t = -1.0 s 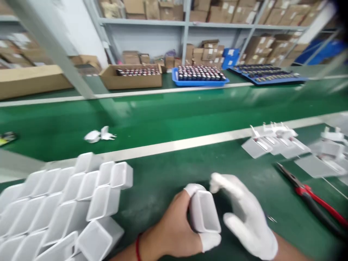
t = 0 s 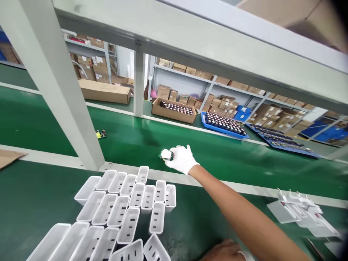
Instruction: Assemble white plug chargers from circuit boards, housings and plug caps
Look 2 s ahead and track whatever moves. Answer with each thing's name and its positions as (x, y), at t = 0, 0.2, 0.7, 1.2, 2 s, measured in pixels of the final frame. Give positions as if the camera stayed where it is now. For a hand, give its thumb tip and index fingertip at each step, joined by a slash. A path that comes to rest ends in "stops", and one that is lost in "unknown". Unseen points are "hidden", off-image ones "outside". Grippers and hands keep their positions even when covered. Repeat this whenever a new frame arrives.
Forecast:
white plastic charger housing: (243, 254) (241, 253) (233, 232) (239, 244) (239, 248)
green circuit board with white plug cap: (167, 154) (209, 175) (266, 251) (233, 260) outside
right hand: (168, 163)/(171, 158) (211, 189)/(209, 166) outside/(289, 234) outside/(280, 246) outside

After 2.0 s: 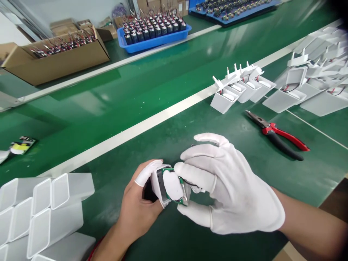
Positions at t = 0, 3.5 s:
white plastic charger housing: (161, 186) (152, 197)
green circuit board with white plug cap: (174, 186) (164, 181)
left hand: (167, 189)/(162, 166) (162, 208)/(174, 187)
right hand: (181, 197)/(186, 189) (143, 203)/(148, 186)

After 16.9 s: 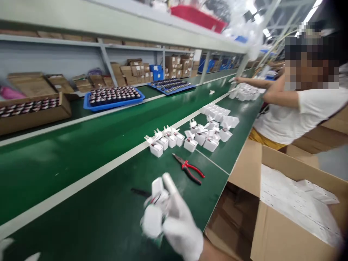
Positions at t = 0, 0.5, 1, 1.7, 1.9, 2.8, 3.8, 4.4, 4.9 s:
white plastic charger housing: hidden hidden (137, 223) (154, 215) (152, 218) (148, 225) (148, 228) stops
green circuit board with white plug cap: (154, 214) (174, 197) (193, 198) (179, 202) (165, 212) (157, 217) (141, 229) (145, 229) (148, 228)
right hand: (170, 227)/(166, 172) (181, 210)/(184, 164) (201, 198)/(197, 170) (184, 213)/(191, 168) (163, 230)/(187, 168) (154, 238)/(184, 174) (144, 252)/(168, 199) unknown

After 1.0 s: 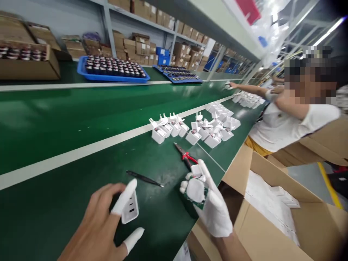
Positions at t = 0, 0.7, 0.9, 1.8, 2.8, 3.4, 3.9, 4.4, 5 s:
white plastic charger housing: (129, 207) (153, 201) (151, 203) (147, 210) (146, 213) (146, 213) (147, 214) (144, 206) (147, 215)
green circuit board with white plug cap: (196, 188) (186, 190) (174, 199) (167, 203) (148, 215) (150, 214) (152, 214) (155, 198) (155, 204)
left hand: (130, 222)/(131, 197) (152, 213)/(152, 180) (152, 216)/(150, 181) (152, 231)/(154, 184) (148, 224)/(156, 186) (147, 224)/(157, 185) (148, 227)/(158, 187) (151, 210)/(150, 182) (155, 218)/(159, 215)
right hand: (209, 189)/(200, 161) (197, 202)/(201, 158) (177, 218)/(201, 156) (167, 225)/(202, 162) (149, 239)/(186, 185) unknown

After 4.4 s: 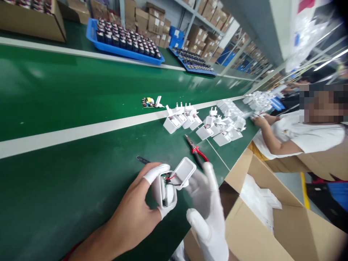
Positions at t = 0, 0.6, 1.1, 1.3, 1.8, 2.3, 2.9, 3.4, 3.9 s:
white plastic charger housing: (162, 191) (165, 200) (171, 208) (172, 210) (171, 196) (175, 202) (194, 190) (198, 188) (206, 181)
green circuit board with white plug cap: (173, 185) (172, 191) (176, 197) (176, 198) (172, 184) (177, 191) (194, 171) (196, 167) (203, 163)
left hand: (167, 196)/(169, 169) (176, 204)/(175, 201) (178, 212)/(183, 200) (180, 212)/(188, 202) (173, 193)/(173, 191) (168, 199)/(172, 201) (182, 207)/(176, 193) (172, 198)/(165, 201) (170, 196)/(165, 199)
right hand: (193, 217)/(203, 165) (180, 207)/(167, 205) (178, 213)/(177, 223) (176, 216)/(164, 202) (176, 210)/(183, 185) (174, 213)/(171, 198) (203, 183)/(187, 184) (206, 180)/(190, 182) (216, 174)/(198, 168)

